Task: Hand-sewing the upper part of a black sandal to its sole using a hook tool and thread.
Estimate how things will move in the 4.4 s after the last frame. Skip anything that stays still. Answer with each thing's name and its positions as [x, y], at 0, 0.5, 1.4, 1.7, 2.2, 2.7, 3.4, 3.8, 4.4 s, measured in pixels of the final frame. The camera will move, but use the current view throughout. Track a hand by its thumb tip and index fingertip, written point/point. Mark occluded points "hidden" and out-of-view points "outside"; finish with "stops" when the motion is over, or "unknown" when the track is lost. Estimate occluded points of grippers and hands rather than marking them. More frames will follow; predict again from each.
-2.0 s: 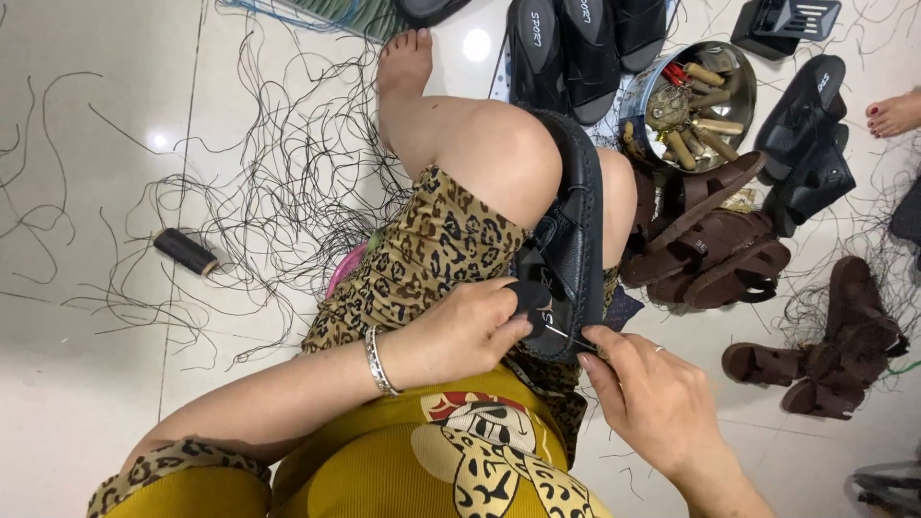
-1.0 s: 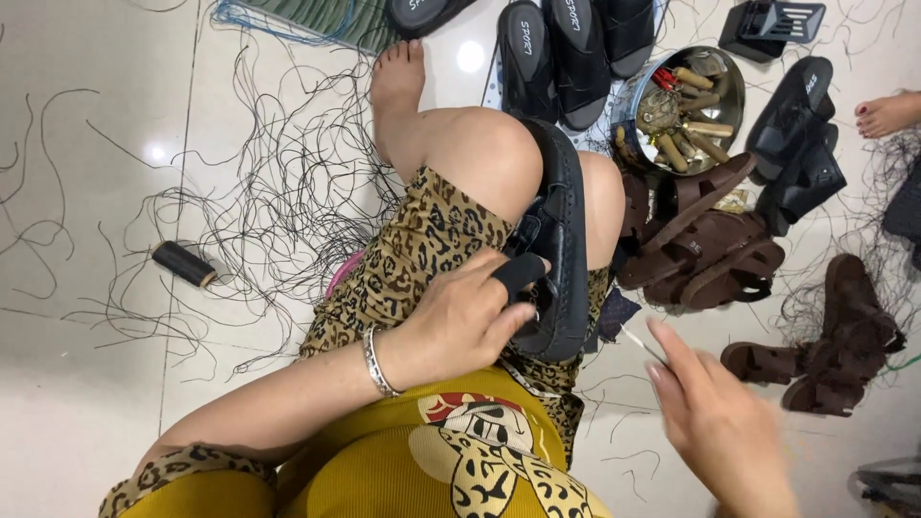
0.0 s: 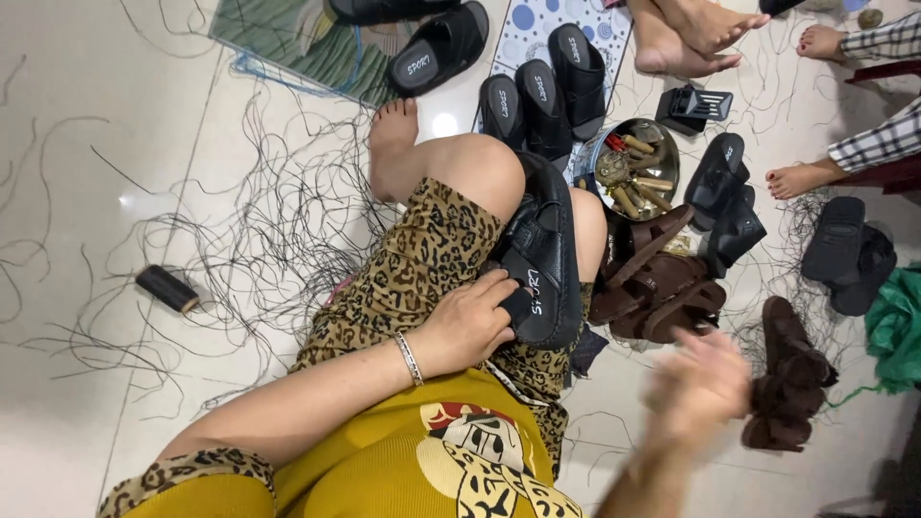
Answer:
black SPORT slide sandal: [544, 252] [562, 238] [548, 231] [552, 230] [569, 238] [572, 251] [524, 248] stops
hook tool with wooden handle: [694, 360] [622, 317] [607, 313] [608, 316] [614, 333] [615, 346] [561, 375] [661, 370] [542, 344]
left hand: [517, 331]/[496, 317] [511, 334]/[508, 329] [524, 321]/[492, 295] [520, 319]/[495, 288] [513, 324]/[490, 318] [325, 197]/[312, 167] [480, 318]/[489, 308] [307, 201]/[289, 178] [508, 346]/[455, 337]
right hand: [703, 357]/[725, 342] [603, 317]/[622, 283] [592, 304]/[582, 304] [594, 303]/[589, 296] [606, 309]/[602, 302] [604, 322]/[608, 316] [534, 372]/[531, 347] [626, 365]/[654, 331] [545, 373]/[544, 338]

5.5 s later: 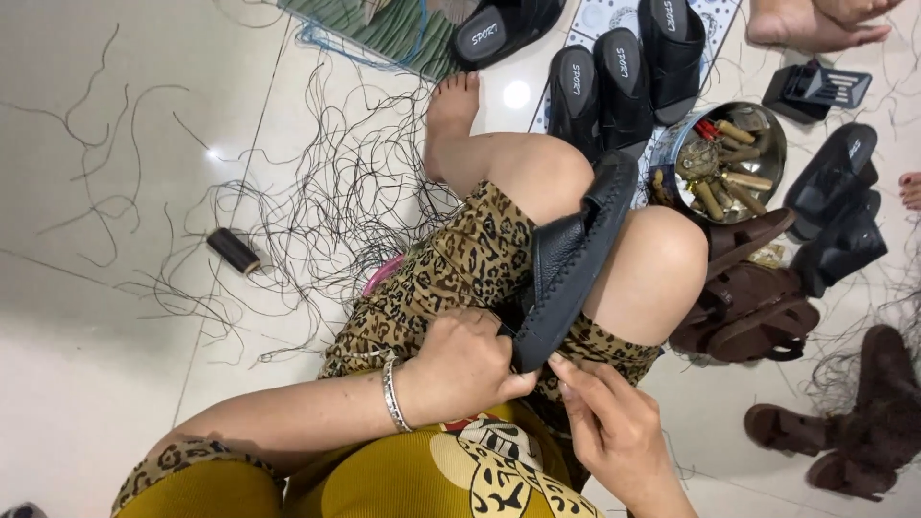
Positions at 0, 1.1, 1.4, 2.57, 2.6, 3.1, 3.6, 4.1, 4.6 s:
black SPORT slide sandal: [573, 262] [584, 265] [582, 275] [569, 256] [569, 256] [568, 254] [570, 248] [572, 249] [579, 243]
hook tool with wooden handle: [561, 367] [566, 373] [580, 383] [592, 380] [607, 384] [595, 401] [695, 461] [643, 412] [671, 422]
left hand: [532, 367]/[489, 359] [534, 386]/[497, 363] [516, 360]/[482, 358] [505, 334]/[503, 326] [498, 328]/[504, 303] [536, 360]/[521, 304] [547, 364]/[544, 250] [550, 359]/[564, 267] [557, 350]/[579, 270]
right hand: [573, 395]/[556, 360] [560, 378]/[575, 363] [566, 394]/[598, 350] [590, 404]/[590, 352] [598, 410]/[602, 359] [631, 380]/[620, 370] [745, 440]/[727, 434] [667, 395]/[640, 419] [703, 391]/[684, 409]

